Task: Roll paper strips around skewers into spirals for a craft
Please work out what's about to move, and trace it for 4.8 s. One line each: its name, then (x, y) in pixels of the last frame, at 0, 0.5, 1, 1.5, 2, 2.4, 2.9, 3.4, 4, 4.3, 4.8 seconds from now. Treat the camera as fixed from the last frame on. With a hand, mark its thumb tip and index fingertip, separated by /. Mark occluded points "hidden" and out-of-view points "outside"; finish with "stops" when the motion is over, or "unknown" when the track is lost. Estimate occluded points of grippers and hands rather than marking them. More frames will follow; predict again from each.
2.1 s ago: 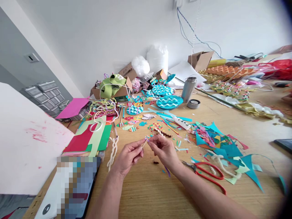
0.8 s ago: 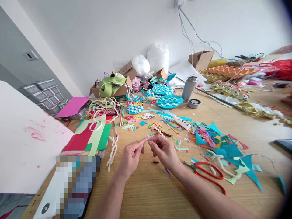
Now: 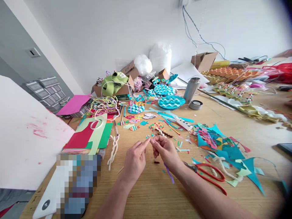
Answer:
purple paper strip: (168, 170) (167, 172) (168, 171) (167, 173) (163, 164) (161, 162) (155, 171) (144, 161) (145, 133) (145, 133) (146, 139)
wooden skewer: (134, 156) (136, 155) (136, 156) (140, 154) (137, 152) (138, 150) (147, 146) (147, 147) (121, 175) (121, 172) (124, 168)
left hand: (143, 148)/(151, 138) (147, 144)/(147, 147) (146, 146)/(144, 150) (148, 147)/(145, 150) (145, 144)/(145, 145) (145, 143)/(144, 146) (143, 144)/(142, 147) (149, 147)/(148, 149) (152, 150)/(152, 154) (154, 152)/(152, 154) (154, 154)/(154, 159)
right hand: (152, 139)/(154, 145) (148, 144)/(150, 147) (148, 145)/(149, 149) (148, 145)/(150, 148) (149, 142)/(150, 149) (147, 147)/(149, 151) (150, 148)/(144, 144) (150, 149)/(144, 150) (148, 146)/(149, 147) (149, 147)/(150, 147) (150, 147)/(153, 150)

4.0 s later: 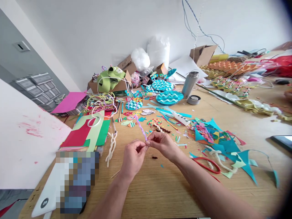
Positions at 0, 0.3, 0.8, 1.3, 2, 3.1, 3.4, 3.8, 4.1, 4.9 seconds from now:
purple paper strip: (142, 129) (142, 129) (143, 136) (147, 134) (144, 143) (138, 123) (140, 122) (155, 138) (155, 139) (154, 149)
wooden skewer: (119, 172) (118, 168) (121, 164) (138, 147) (143, 143) (140, 135) (146, 135) (163, 139) (165, 139) (150, 132)
left hand: (149, 146)/(149, 150) (151, 148)/(150, 150) (152, 149)/(151, 154) (146, 146)/(144, 150) (143, 144)/(142, 147) (130, 134)/(130, 132) (135, 137)/(135, 137) (143, 142)/(143, 141) (144, 143)/(147, 140) (138, 137)/(138, 139)
right hand: (145, 143)/(147, 143) (146, 143)/(148, 143) (147, 143)/(150, 146) (149, 143)/(141, 141) (148, 145)/(144, 146) (151, 138)/(146, 138) (157, 135)/(149, 134) (147, 141)/(144, 137) (149, 141)/(144, 142) (147, 146)/(140, 145)

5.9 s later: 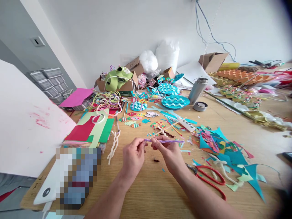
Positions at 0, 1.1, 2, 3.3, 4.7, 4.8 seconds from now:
purple paper strip: (164, 141) (163, 142) (159, 131) (164, 139) (161, 136) (161, 136)
wooden skewer: (167, 128) (175, 125) (158, 131) (168, 125) (161, 121) (159, 121)
left hand: (145, 142)/(147, 142) (148, 147)/(146, 150) (147, 149)/(152, 149) (150, 143)/(149, 148) (151, 143)/(151, 145) (150, 143)/(150, 144)

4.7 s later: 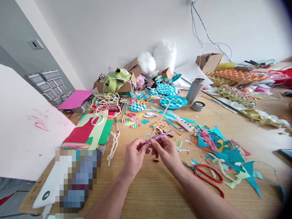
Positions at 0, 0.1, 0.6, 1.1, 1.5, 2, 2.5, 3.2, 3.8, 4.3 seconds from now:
purple paper strip: (159, 136) (159, 136) (159, 139) (158, 138) (159, 136) (157, 139) (157, 139) (157, 138) (156, 139) (155, 141)
wooden skewer: (160, 121) (158, 121) (155, 122) (157, 124) (157, 122) (155, 123) (154, 122) (155, 123) (154, 121) (154, 123)

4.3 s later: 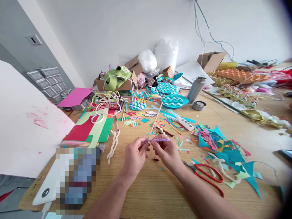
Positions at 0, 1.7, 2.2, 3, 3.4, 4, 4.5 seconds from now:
purple paper strip: (156, 140) (145, 131) (147, 132) (150, 134) (155, 137) stops
wooden skewer: (155, 122) (140, 120) (142, 120) (146, 120) (151, 123) (148, 123) (152, 125)
left hand: (149, 143)/(150, 142) (144, 139)/(143, 138) (145, 140)/(144, 139) (146, 141)/(148, 142) (151, 142)/(150, 141) (150, 142)/(148, 142) (150, 144)/(151, 146)

